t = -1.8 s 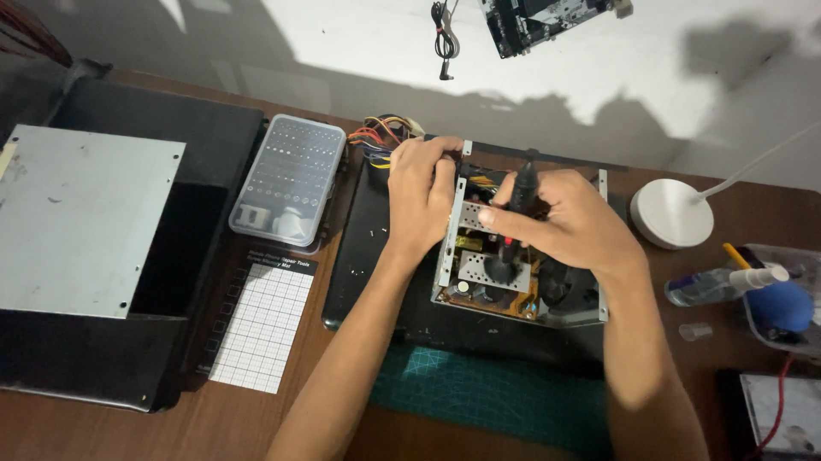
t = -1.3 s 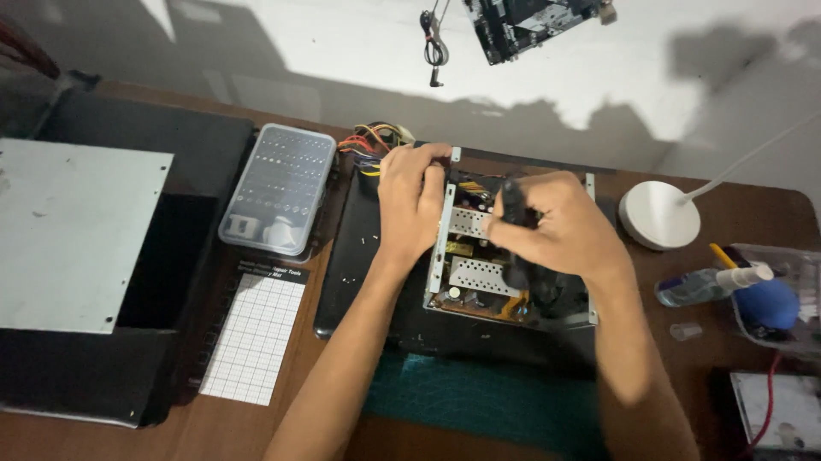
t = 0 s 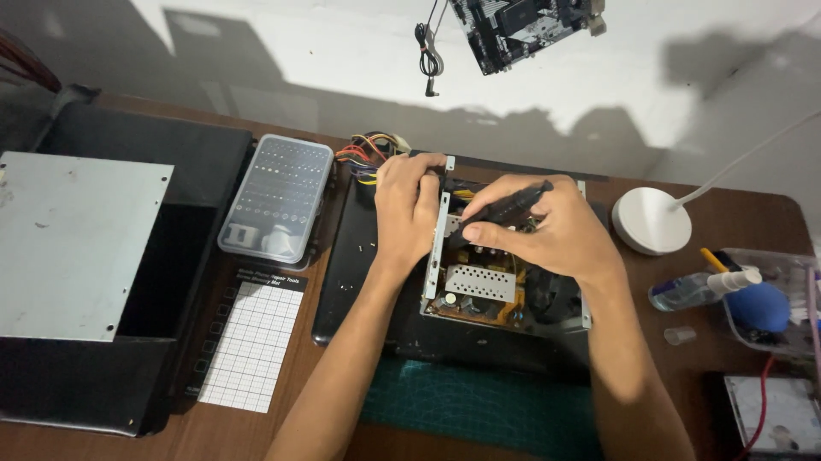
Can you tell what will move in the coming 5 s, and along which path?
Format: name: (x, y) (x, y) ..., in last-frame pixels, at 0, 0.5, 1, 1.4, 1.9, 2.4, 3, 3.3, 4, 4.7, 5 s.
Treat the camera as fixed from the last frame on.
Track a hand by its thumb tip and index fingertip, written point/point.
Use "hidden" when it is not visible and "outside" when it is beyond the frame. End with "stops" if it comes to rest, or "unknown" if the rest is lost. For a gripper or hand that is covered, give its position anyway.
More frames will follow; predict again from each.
black cleaning brush pen with red slider: (500, 211) (506, 223) (500, 216) (516, 222) (514, 222) (505, 221) (513, 213) (510, 221) (512, 223) (523, 216) (513, 216)
right hand: (465, 228)/(459, 215) (465, 214)/(488, 241) (464, 217)/(473, 228) (483, 197)/(510, 235) (465, 207)/(489, 227) (460, 246)/(481, 247) (483, 198)/(490, 237) (470, 210)/(492, 239) (479, 223)/(477, 243) (495, 181)/(497, 229) (479, 200)/(485, 234)

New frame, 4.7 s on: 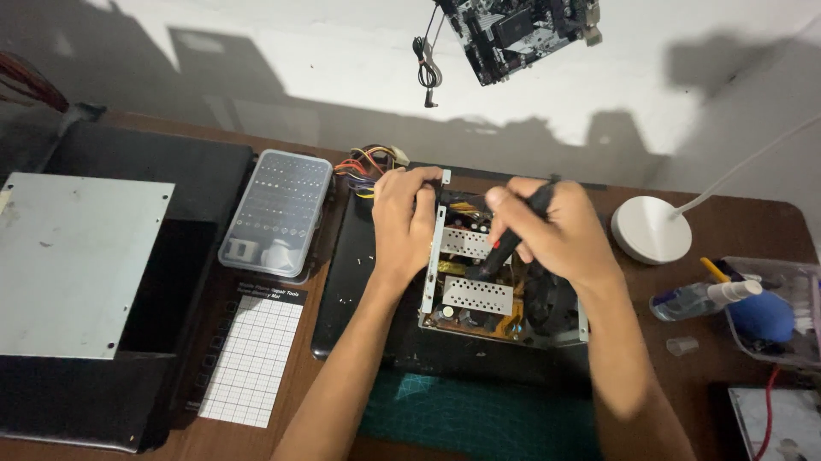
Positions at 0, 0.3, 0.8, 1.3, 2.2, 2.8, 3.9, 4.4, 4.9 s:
black cleaning brush pen with red slider: (517, 230) (508, 231) (517, 231) (506, 233) (515, 234) (504, 236) (500, 232) (506, 231) (509, 230)
right hand: (489, 196)/(492, 243) (473, 214)/(481, 248) (492, 197)/(494, 239) (463, 229)/(477, 257) (467, 237)/(476, 250) (454, 251)/(458, 257) (456, 231)/(490, 242) (463, 219)/(500, 243) (476, 211)/(496, 235)

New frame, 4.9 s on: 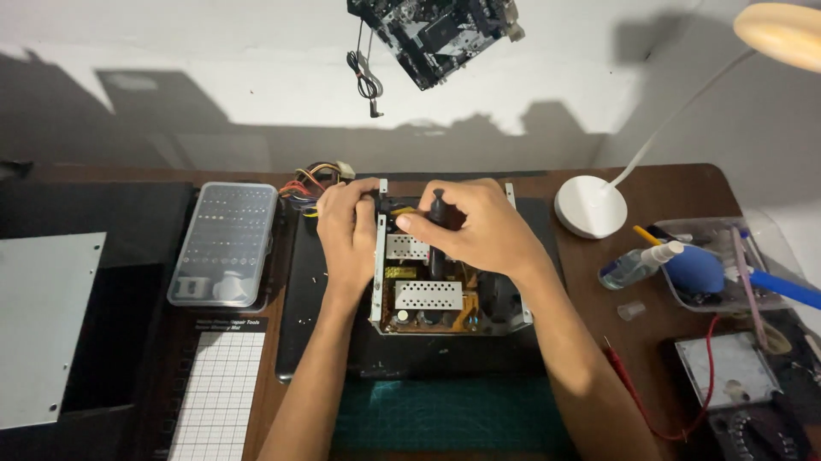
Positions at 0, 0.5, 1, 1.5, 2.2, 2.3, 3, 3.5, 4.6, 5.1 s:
black cleaning brush pen with red slider: (437, 230) (432, 227) (440, 214) (437, 208) (454, 210) (452, 204) (433, 212) (445, 235) (449, 245) (438, 234)
right hand: (404, 217)/(427, 237) (403, 214)/(421, 226) (423, 184)/(435, 211) (424, 183)/(426, 198) (434, 173)/(450, 198) (430, 177)/(449, 199) (404, 212)/(424, 219) (418, 228)/(411, 242) (422, 232)/(436, 246) (413, 242)/(430, 227)

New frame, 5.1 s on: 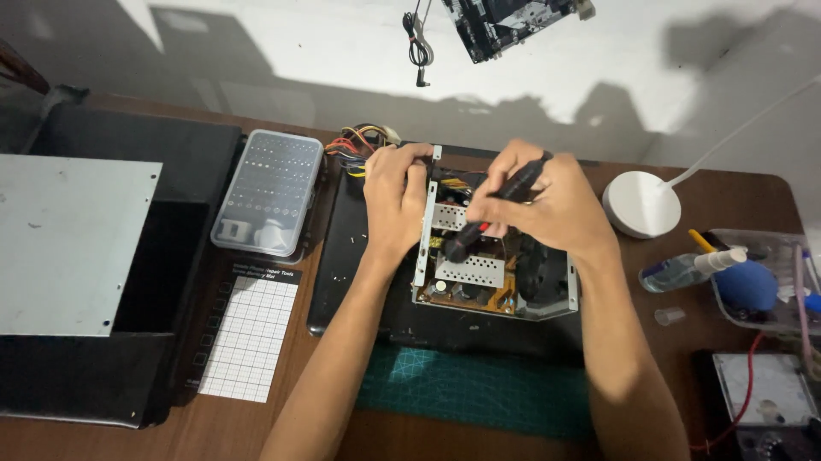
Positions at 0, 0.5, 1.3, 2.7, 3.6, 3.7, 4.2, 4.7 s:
black cleaning brush pen with red slider: (498, 205) (489, 204) (501, 204) (507, 178) (507, 181) (507, 185) (522, 193) (516, 173)
right hand: (470, 210)/(490, 197) (471, 224)/(464, 199) (478, 184)/(508, 221) (479, 159)/(491, 187) (489, 163)/(531, 210) (484, 168)/(529, 213) (498, 171)/(525, 209) (503, 143)/(523, 158)

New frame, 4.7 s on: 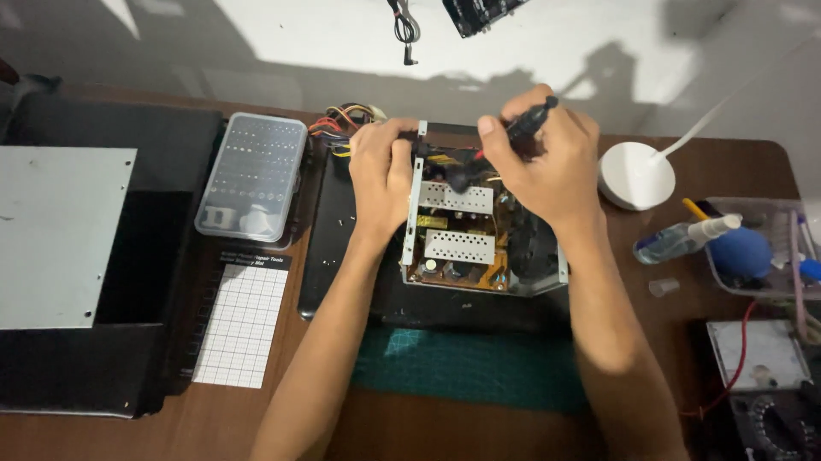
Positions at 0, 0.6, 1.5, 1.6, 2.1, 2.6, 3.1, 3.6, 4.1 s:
black cleaning brush pen with red slider: (502, 145) (475, 143) (483, 146) (484, 145) (480, 147) (482, 160) (475, 171) (480, 163) (474, 164)
right hand: (487, 113)/(508, 129) (469, 130)/(487, 96) (458, 158)/(463, 135) (463, 161)/(462, 134) (467, 164)/(470, 140) (471, 143)/(476, 150) (470, 141)/(478, 149) (466, 148)/(478, 147) (461, 159)/(459, 150)

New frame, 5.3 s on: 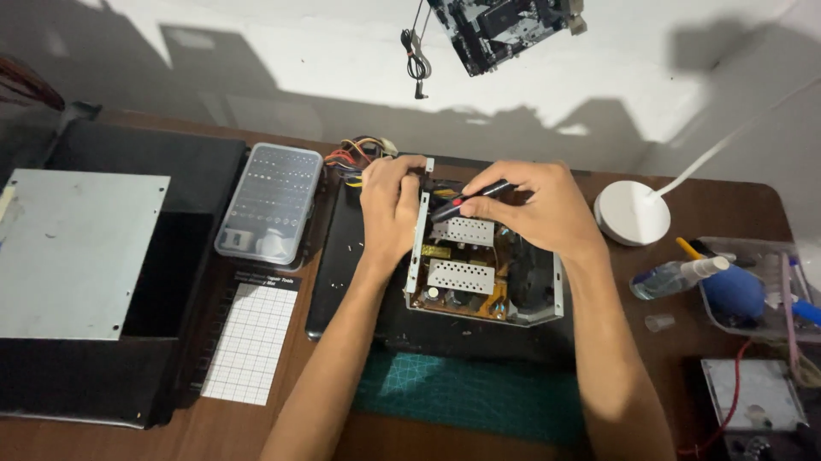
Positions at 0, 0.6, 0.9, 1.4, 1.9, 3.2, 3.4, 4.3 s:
black cleaning brush pen with red slider: (477, 197) (469, 208) (461, 220) (477, 225) (491, 221) (493, 184) (496, 192) (506, 188)
right hand: (460, 196)/(457, 186) (446, 210)/(448, 199) (439, 232)/(436, 218) (462, 208)/(471, 213) (475, 197)/(489, 209) (466, 183)/(516, 115) (467, 194)/(505, 115) (484, 163)/(498, 191)

